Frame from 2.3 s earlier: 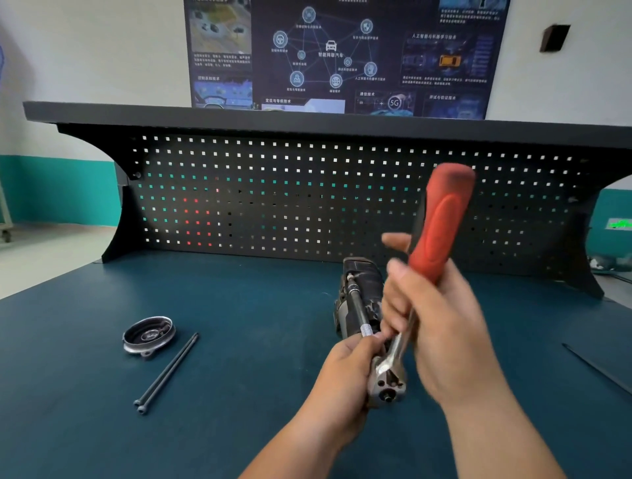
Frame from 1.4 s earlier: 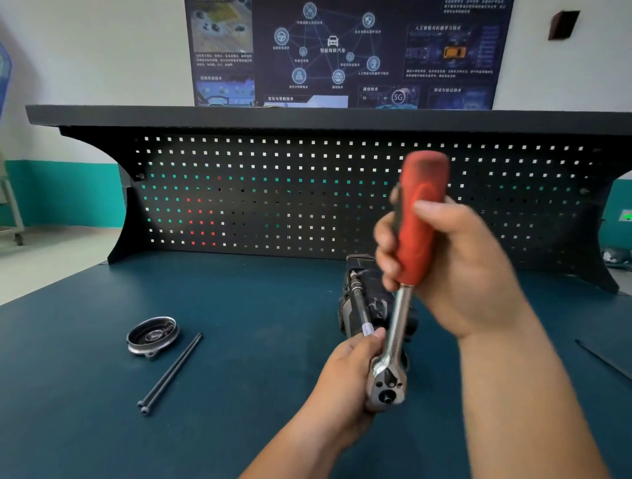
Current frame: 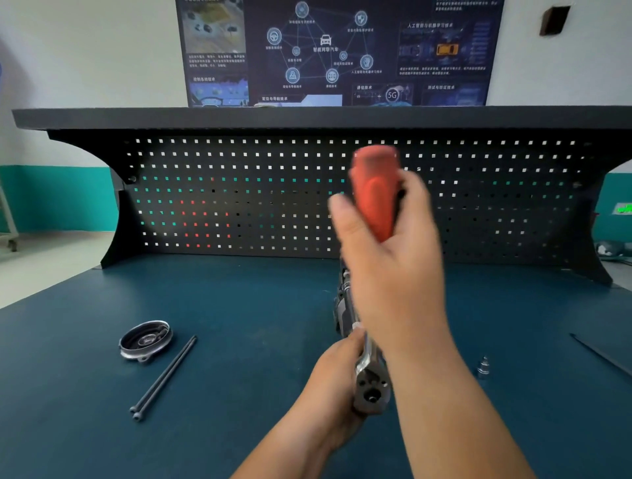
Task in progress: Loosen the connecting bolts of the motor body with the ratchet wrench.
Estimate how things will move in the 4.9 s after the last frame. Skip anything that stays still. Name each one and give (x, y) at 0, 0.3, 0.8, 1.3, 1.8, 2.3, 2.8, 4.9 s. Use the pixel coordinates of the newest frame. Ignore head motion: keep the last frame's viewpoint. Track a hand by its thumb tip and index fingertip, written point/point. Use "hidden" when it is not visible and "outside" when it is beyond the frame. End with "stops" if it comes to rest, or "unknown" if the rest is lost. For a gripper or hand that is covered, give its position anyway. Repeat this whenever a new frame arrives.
red-handled ratchet wrench: (376, 232) (432, 269) (417, 265) (343, 250) (420, 273) (429, 239) (420, 257) (391, 251)
chrome socket extension bar: (354, 318) (344, 308) (353, 316) (358, 320) (362, 324) (365, 328) (358, 329) (353, 321)
left hand: (370, 331)/(391, 343) (370, 312)/(357, 332) (379, 324)/(355, 365) (352, 391)/(349, 407) (370, 354)/(361, 382) (381, 358)/(378, 375) (374, 360)/(380, 379) (366, 339)/(369, 346)
right hand: (331, 195)/(356, 189) (451, 194)/(468, 193) (417, 180)/(433, 171) (301, 223)/(324, 184) (417, 186)/(431, 183) (386, 196)/(405, 184) (378, 209)/(407, 199) (348, 214)/(376, 186)

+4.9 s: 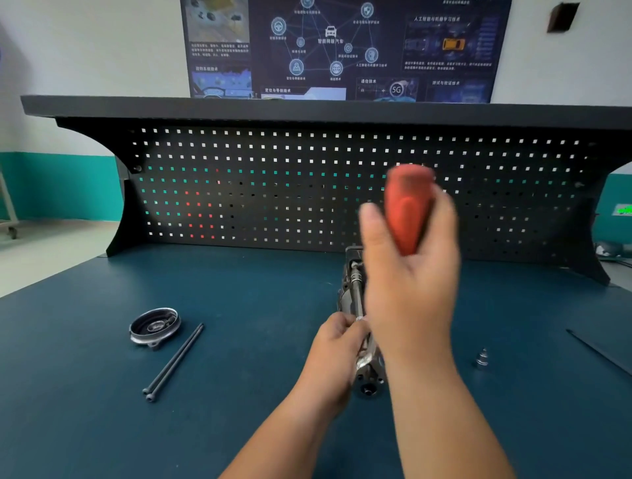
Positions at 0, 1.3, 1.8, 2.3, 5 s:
red-handled ratchet wrench: hidden (456, 284) (392, 235) hidden (313, 247)
left hand: (372, 328)/(375, 335) (374, 315)/(383, 343) (384, 336)/(390, 346) (375, 340)/(383, 357) unknown
right hand: (365, 206)/(393, 180) (480, 201)/(499, 196) (345, 204)/(374, 168) (350, 208)/(371, 195) (249, 252)/(261, 215)

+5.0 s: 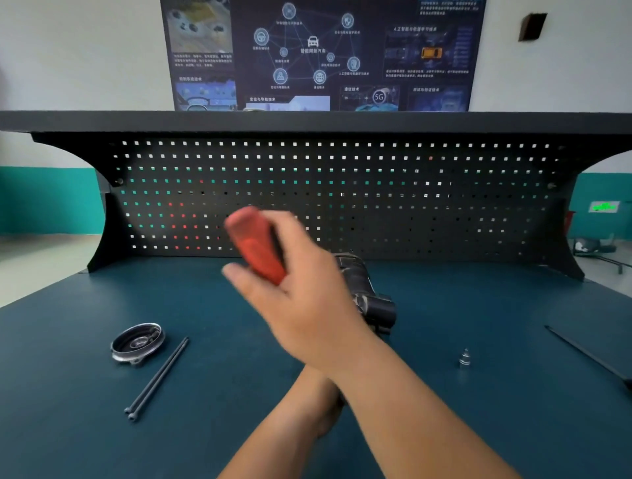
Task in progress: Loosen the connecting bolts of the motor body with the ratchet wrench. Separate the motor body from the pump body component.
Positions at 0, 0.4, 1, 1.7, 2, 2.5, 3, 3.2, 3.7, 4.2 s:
red-handled ratchet wrench: (269, 265) (389, 286) (447, 298) (603, 385) (497, 416) (487, 421) (483, 426) stops
chrome socket extension bar: hidden (338, 318) (349, 322) (487, 387) (568, 388) (538, 384) hidden hidden hidden hidden
small chrome socket bit: hidden (336, 280) (335, 280) (444, 321) (521, 328) (501, 345) hidden hidden hidden hidden
black plastic cylindrical housing: (359, 291) (359, 291) (359, 291) (359, 291) (359, 291) (359, 291) (349, 300) (347, 310) (347, 310) (365, 309)
right hand: (222, 266)/(234, 229) (387, 206)/(408, 199) (483, 224)/(497, 221) (570, 314)/(602, 289) (455, 420)/(438, 387) (428, 424)/(415, 395) (342, 270)/(351, 266) (320, 274)/(335, 260) (329, 276)/(335, 266) (356, 279)/(374, 284)

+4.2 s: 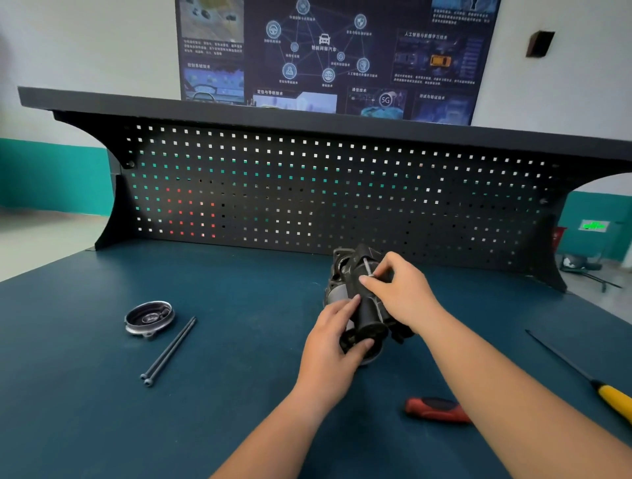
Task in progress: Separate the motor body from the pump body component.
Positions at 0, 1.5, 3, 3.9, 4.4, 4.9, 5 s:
black plastic cylindrical housing: (367, 299) (218, 341) stops
grey motor and pump body: (341, 296) (341, 296) (352, 301) (337, 336) (340, 372) (332, 372) (334, 374)
short steel bolt: (368, 269) hidden (114, 366) stops
left hand: (368, 339)/(360, 293) (81, 362)/(97, 344) (377, 321)/(338, 306) (329, 369)/(314, 334) (305, 416)/(304, 366) (301, 425)/(273, 345) (294, 417)/(274, 347)
right hand: (361, 273)/(376, 278) (117, 354)/(129, 337) (415, 357)/(411, 351) (418, 373)/(416, 377) (393, 337)/(391, 318) (369, 336)/(377, 339) (368, 342)/(380, 349)

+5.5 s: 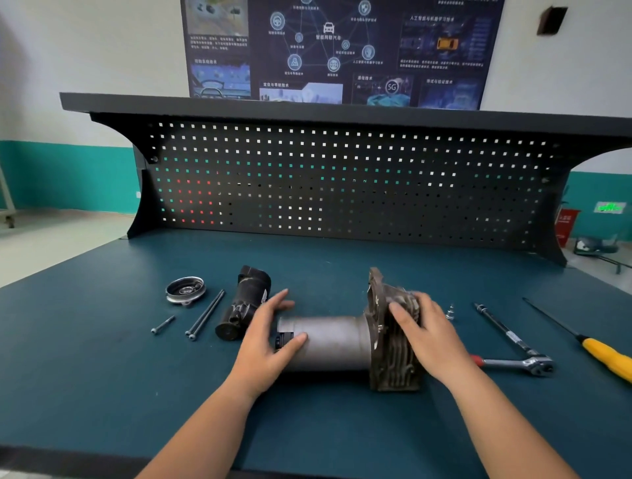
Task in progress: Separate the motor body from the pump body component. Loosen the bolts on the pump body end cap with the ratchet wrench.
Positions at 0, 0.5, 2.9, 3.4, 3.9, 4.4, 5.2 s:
red-handled ratchet wrench: (484, 362) (484, 362) hidden hidden hidden outside (504, 380)
chrome socket extension bar: (511, 335) (511, 335) hidden hidden hidden (316, 391) (337, 389)
grey motor and pump body: (348, 342) (357, 325) (344, 319) stops
left hand: (306, 333)/(292, 293) (383, 355)/(348, 302) unknown
right hand: (388, 306)/(395, 298) (379, 269)/(378, 273) unknown

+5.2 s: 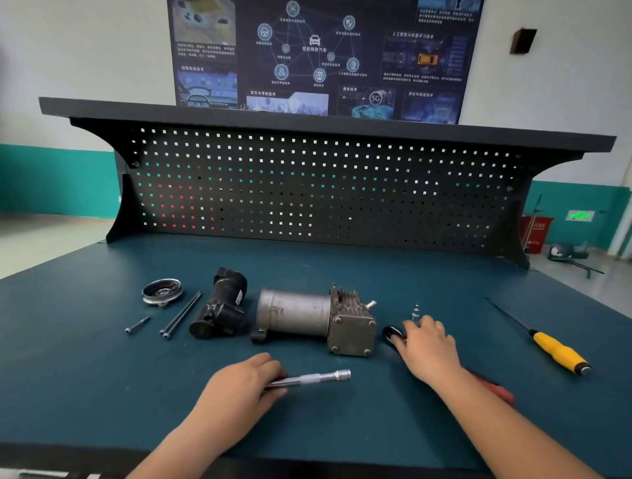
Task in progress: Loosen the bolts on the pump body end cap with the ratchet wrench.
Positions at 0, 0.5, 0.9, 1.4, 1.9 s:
chrome socket extension bar: (301, 380) (342, 415) (379, 398) (474, 328) (444, 289)
left hand: (293, 376)/(293, 366) (332, 409)/(316, 406) (317, 377)/(291, 367) (271, 344)/(283, 324) (269, 344)/(275, 318)
right hand: (392, 330)/(403, 321) (346, 417)/(349, 406) (398, 392)/(403, 393) (480, 336)/(486, 340) (439, 294)/(444, 294)

